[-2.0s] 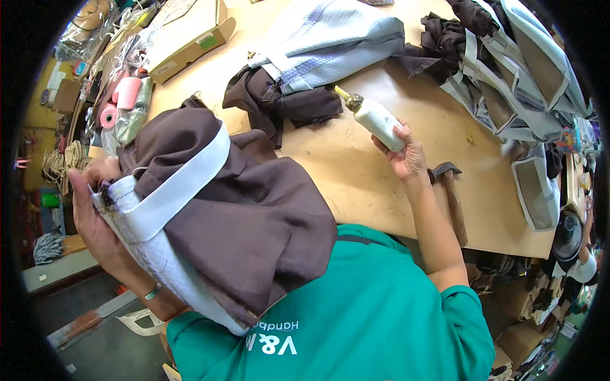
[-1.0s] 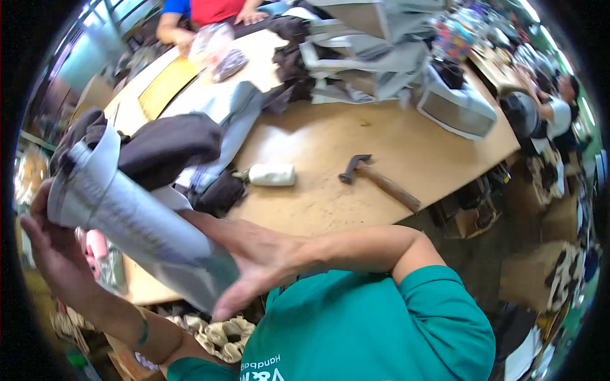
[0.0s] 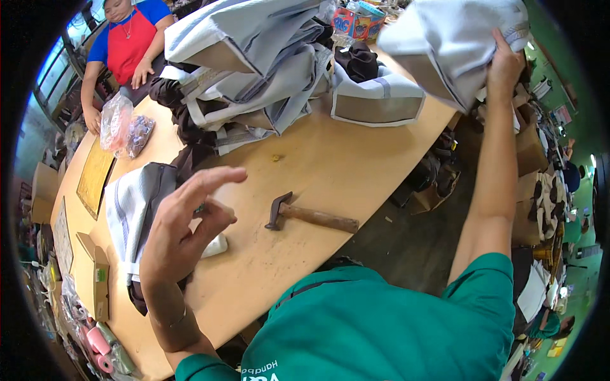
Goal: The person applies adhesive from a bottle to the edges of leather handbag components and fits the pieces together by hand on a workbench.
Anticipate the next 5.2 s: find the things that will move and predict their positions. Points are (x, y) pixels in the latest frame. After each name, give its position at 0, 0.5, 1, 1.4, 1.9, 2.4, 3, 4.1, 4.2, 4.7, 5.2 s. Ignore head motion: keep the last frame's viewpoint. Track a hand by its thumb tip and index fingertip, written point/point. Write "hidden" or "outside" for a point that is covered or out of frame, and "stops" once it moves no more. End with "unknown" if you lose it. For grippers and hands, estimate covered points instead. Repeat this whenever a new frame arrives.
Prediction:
white glue bottle with yellow nozzle: (214, 246) (214, 246) (214, 246) (214, 246) (193, 257) (176, 278) stops
pale blue handbag with brown lining: (453, 46) (376, 69) (381, 71) (368, 76) stops
pale blue handbag with brown lining: (136, 214) (136, 214) (136, 214) (136, 214) (146, 231) (140, 252) (116, 316) (153, 233) (172, 272) (192, 316) (197, 304)
left hand: (227, 216)/(234, 175) (279, 201)/(282, 178) (287, 207)/(287, 190) (238, 246)/(236, 230) (145, 286)/(132, 289) (163, 311)/(158, 305) (106, 353)/(95, 338) (131, 314)/(126, 308) (136, 347)/(131, 344) (215, 317)/(200, 310) (213, 308)/(200, 309)
right hand: (493, 33)/(496, 28) (395, 82)/(396, 75) (399, 91)/(393, 93) (372, 119)/(367, 119) (203, 254)/(198, 248) (173, 277)/(154, 272) (81, 278)/(76, 278) (171, 259)/(153, 244) (197, 277)/(179, 267) (232, 294)/(218, 290) (266, 286)/(259, 257)

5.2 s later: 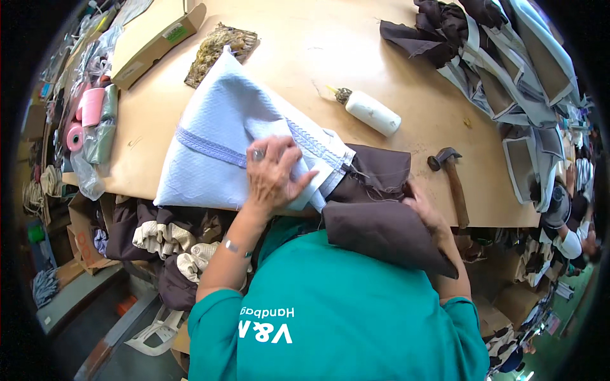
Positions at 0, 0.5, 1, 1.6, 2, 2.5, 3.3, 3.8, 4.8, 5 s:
white glue bottle with yellow nozzle: (371, 111) (371, 111) (371, 111) (371, 111) (371, 111) (371, 111) (434, 108) (475, 117) (358, 80) (383, 81)
pale blue handbag with brown lining: (276, 148) (276, 144) (278, 140) (263, 136) (254, 137) (250, 135) (282, 130) (324, 239) (298, 168) (281, 165)
left hand: (315, 171)/(299, 159) (331, 180)/(319, 157) (317, 155)/(319, 144) (322, 175)/(325, 168) (320, 161)/(321, 157) (328, 165)/(326, 157) (292, 80)/(294, 50) (341, 132)/(331, 135) (313, 121)/(317, 103) (309, 132)/(306, 108)
right hand: (396, 202)/(393, 169) (419, 196)/(424, 164) (442, 193)/(443, 171) (315, 181)/(307, 166) (371, 181)/(371, 162) (317, 182)/(310, 170) (436, 109)/(419, 85) (482, 148)/(430, 71) (368, 94)/(351, 79) (389, 108)/(376, 76)

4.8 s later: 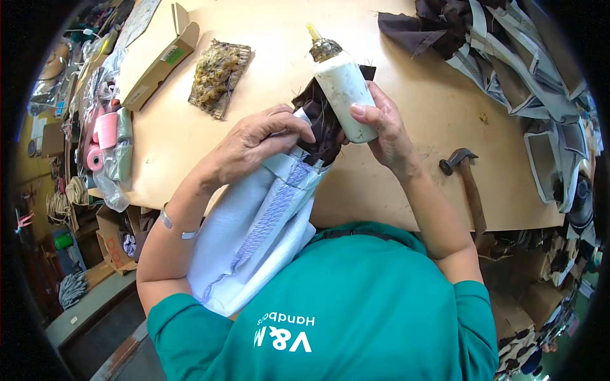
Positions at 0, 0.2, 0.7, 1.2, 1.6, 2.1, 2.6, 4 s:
white glue bottle with yellow nozzle: (343, 92) (369, 93) (401, 118) (387, 136) (347, 152) (344, 156) (346, 153) (315, 182)
pale blue handbag with brown lining: (270, 205) (267, 199) (262, 198) (255, 206) stops
left hand: (299, 144)/(303, 123) (302, 151)/(297, 126) (289, 136)/(299, 128) (281, 124)/(298, 117) (286, 125)/(304, 119) (289, 125)/(305, 118) (290, 126)/(305, 119) (283, 119)/(299, 113)
right hand: (354, 108)/(342, 89) (378, 121)/(368, 82) (427, 140)/(423, 101) (423, 166)/(434, 100) (386, 171)/(388, 120) (379, 169)/(381, 124) (383, 167)/(384, 124) (356, 189)/(356, 161)

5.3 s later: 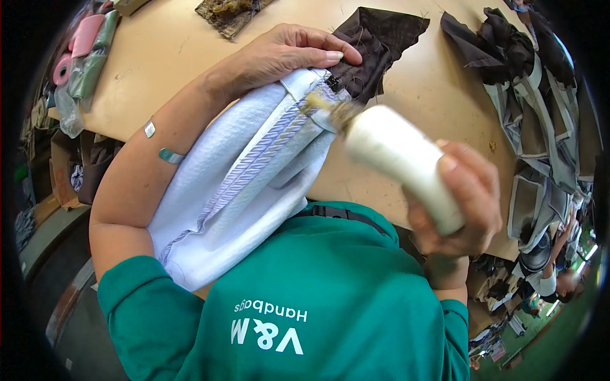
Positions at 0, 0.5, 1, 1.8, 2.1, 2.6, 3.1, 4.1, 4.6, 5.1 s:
white glue bottle with yellow nozzle: (398, 159) (369, 181) (352, 189) (370, 181) (363, 188) (409, 157) (406, 152) (353, 197) (397, 168) (443, 152)
left hand: (336, 62)/(350, 65) (338, 63)/(353, 65) (339, 63)/(353, 67) (338, 62)/(354, 65) (338, 63)/(352, 64) (337, 61)/(351, 63) (339, 63)/(351, 66) (345, 64)/(359, 66) (339, 61)/(353, 53) (318, 51)/(331, 32)
right hand: (406, 182)/(442, 158) (384, 206)/(404, 189) (383, 205)/(388, 201) (384, 207)/(394, 199) (385, 210)/(400, 197) (410, 182)/(448, 165) (402, 186)/(436, 163) (378, 211)/(392, 203) (411, 184)/(447, 152) (454, 167)/(451, 141)

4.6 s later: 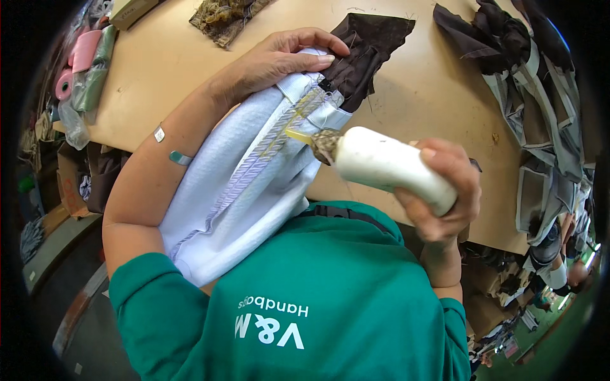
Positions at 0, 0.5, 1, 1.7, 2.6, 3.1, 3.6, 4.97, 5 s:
white glue bottle with yellow nozzle: (388, 166) (441, 146) (357, 228) (465, 131) (477, 147) (477, 147) (477, 147) (529, 97) (528, 96)
pale blue handbag with brown lining: (261, 157) (249, 161) (250, 166) (214, 70) (216, 111) (162, 148) (272, 187) (279, 132) (278, 133)
left hand: (330, 62)/(344, 52) (306, 54)/(319, 34) (314, 63)/(322, 44) unknown
right hand: (407, 181)/(441, 146) (454, 162)/(451, 135) (376, 225)/(396, 195) (415, 129)/(446, 93) (224, 171)/(220, 154) (314, 129)/(321, 21) (364, 8)/(362, 7) (527, 145)/(547, 101) (523, 140)/(552, 101)

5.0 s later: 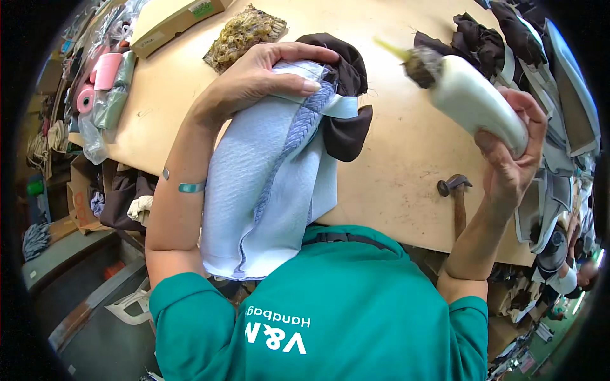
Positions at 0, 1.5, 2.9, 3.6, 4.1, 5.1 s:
white glue bottle with yellow nozzle: (472, 97) (455, 100) (421, 99) (424, 101) (417, 100) (388, 139)
left hand: (314, 90)/(330, 61) (306, 82)/(333, 59) (321, 77)/(345, 59) (303, 79)/(330, 55) (298, 81)/(329, 56) (290, 75)/(325, 48)
right hand: (482, 139)/(510, 97) (459, 134)/(497, 92) (441, 120)/(467, 83) (441, 119)/(471, 83) (438, 119)/(466, 82) (399, 155)/(436, 124)

